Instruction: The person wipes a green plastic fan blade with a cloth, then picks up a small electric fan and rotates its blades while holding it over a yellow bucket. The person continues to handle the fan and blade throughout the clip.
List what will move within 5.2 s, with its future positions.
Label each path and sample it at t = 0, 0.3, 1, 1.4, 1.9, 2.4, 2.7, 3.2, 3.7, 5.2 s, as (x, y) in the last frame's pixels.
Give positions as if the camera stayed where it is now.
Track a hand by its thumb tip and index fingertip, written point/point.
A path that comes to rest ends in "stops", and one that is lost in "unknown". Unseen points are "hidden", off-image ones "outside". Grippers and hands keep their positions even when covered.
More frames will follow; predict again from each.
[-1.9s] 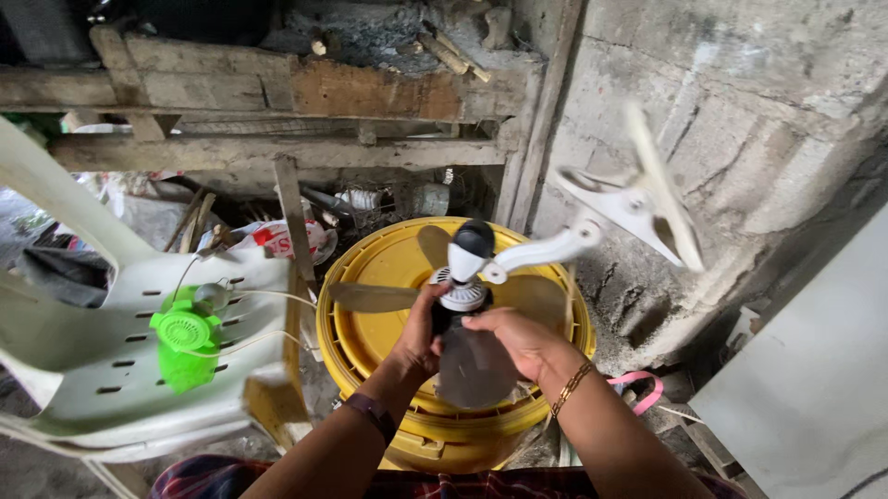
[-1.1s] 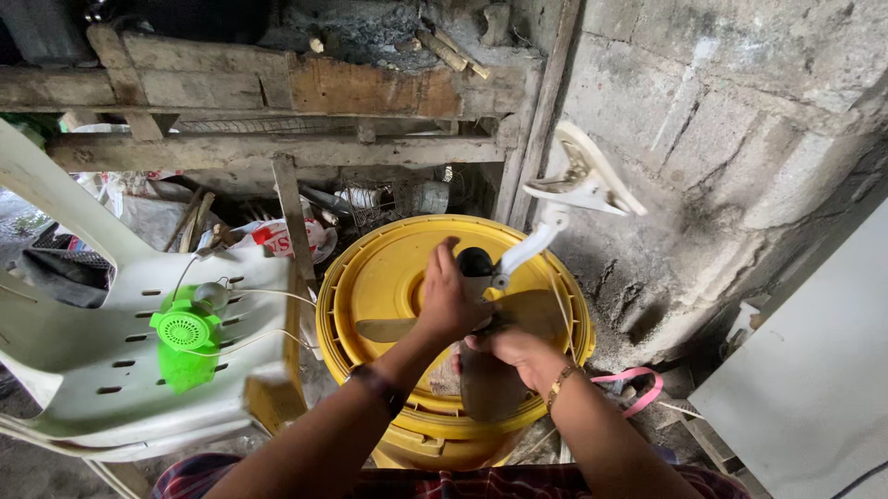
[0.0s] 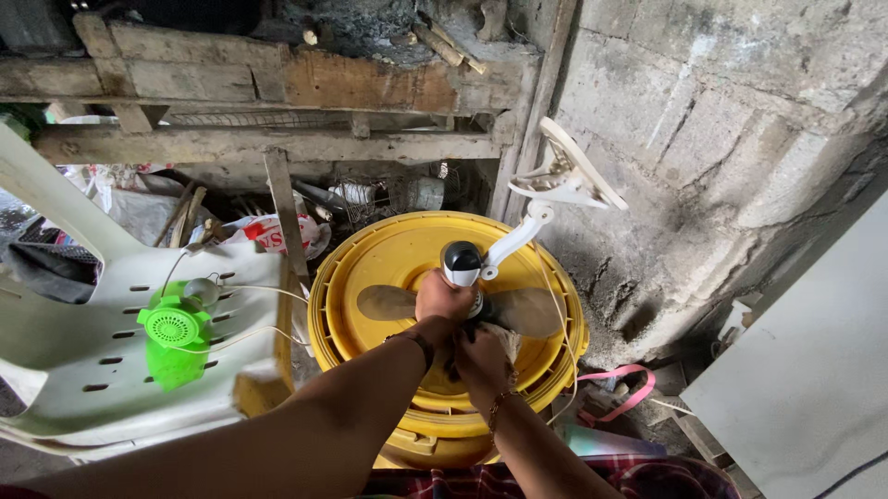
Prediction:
left hand: (475, 282)/(464, 283) (473, 283)/(462, 284) (477, 295)/(474, 261) (480, 288)/(476, 261) (480, 284)/(473, 258) (480, 318)/(476, 283) (482, 315)/(473, 282) (482, 314)/(466, 279) (482, 315)/(474, 286) (487, 304)/(469, 272)

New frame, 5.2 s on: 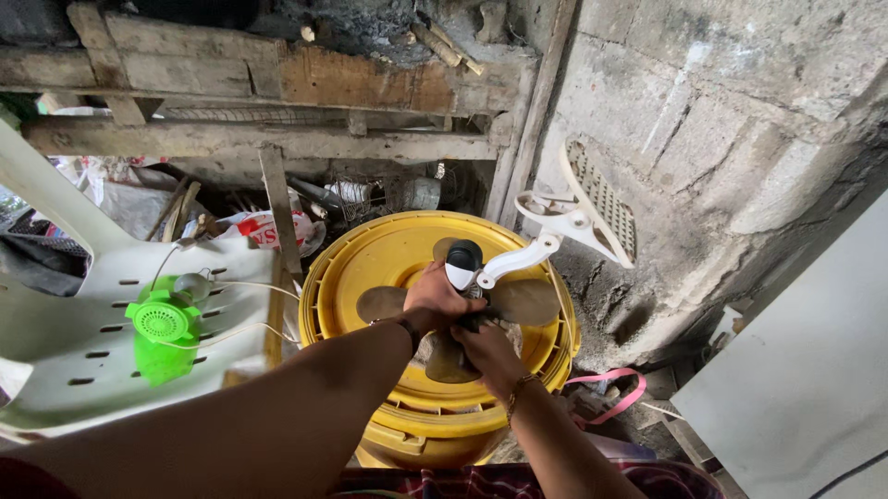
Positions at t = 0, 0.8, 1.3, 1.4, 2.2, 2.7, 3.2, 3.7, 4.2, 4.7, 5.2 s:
small white clip-on electric fan: (462, 284) (460, 288) (460, 285) (458, 282) (502, 185) (512, 199) (501, 187) (504, 202) (491, 208) (478, 244) (468, 280)
left hand: (482, 304)/(465, 272) (481, 308)/(470, 279) (478, 307)/(469, 279) (482, 302)/(470, 279) (523, 170)/(524, 175) (531, 196)/(539, 176) (538, 194)/(529, 161) (527, 204)/(529, 179) (505, 189)/(521, 188) (494, 237)/(498, 244) (492, 292)/(479, 286)
right hand: (454, 329)/(453, 330) (456, 333)/(454, 340) (458, 336)/(463, 355) (467, 330)/(469, 343) (644, 215)/(601, 239) (668, 162)/(639, 202) (600, 239)/(600, 224) (586, 248)/(577, 224) (583, 270)/(561, 213) (572, 259)/(534, 281) (495, 307)/(455, 335)

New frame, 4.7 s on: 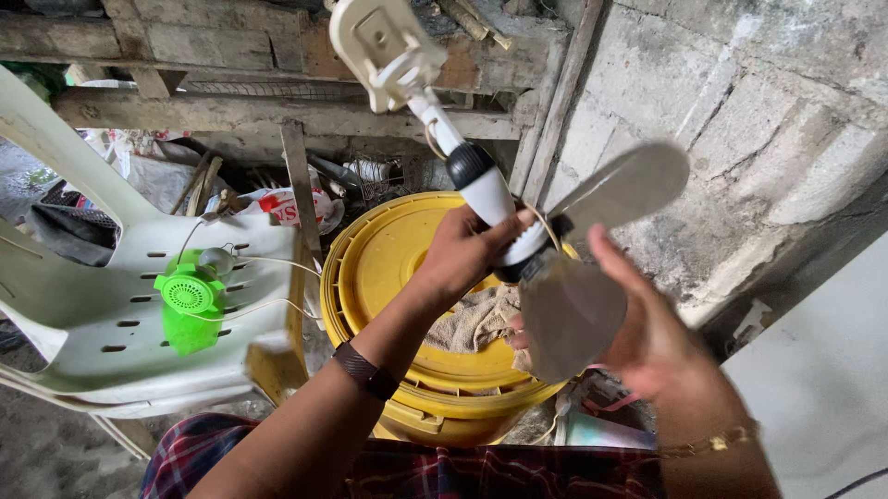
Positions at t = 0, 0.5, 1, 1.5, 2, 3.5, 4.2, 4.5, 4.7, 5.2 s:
small white clip-on electric fan: (506, 225) (493, 261) (468, 281) (469, 281) (468, 278) (472, 284) (474, 281) (473, 277) (474, 278) (436, 218)
left hand: (524, 217)/(527, 225) (518, 274)/(504, 268) (487, 303)/(472, 277) (494, 303)/(472, 285) (493, 289)/(471, 279) (489, 255)/(467, 256) (487, 267)/(475, 238) (495, 303)/(469, 232) (488, 310)/(466, 260) (433, 173)/(461, 175)
right hand: (607, 241)/(563, 264) (519, 289)/(478, 316) (478, 310)/(445, 319) (484, 313)/(462, 320) (488, 308)/(458, 318) (467, 320)/(447, 330) (471, 319)/(449, 328) (472, 321)/(449, 328) (489, 314)/(480, 327) (474, 342)/(483, 306)

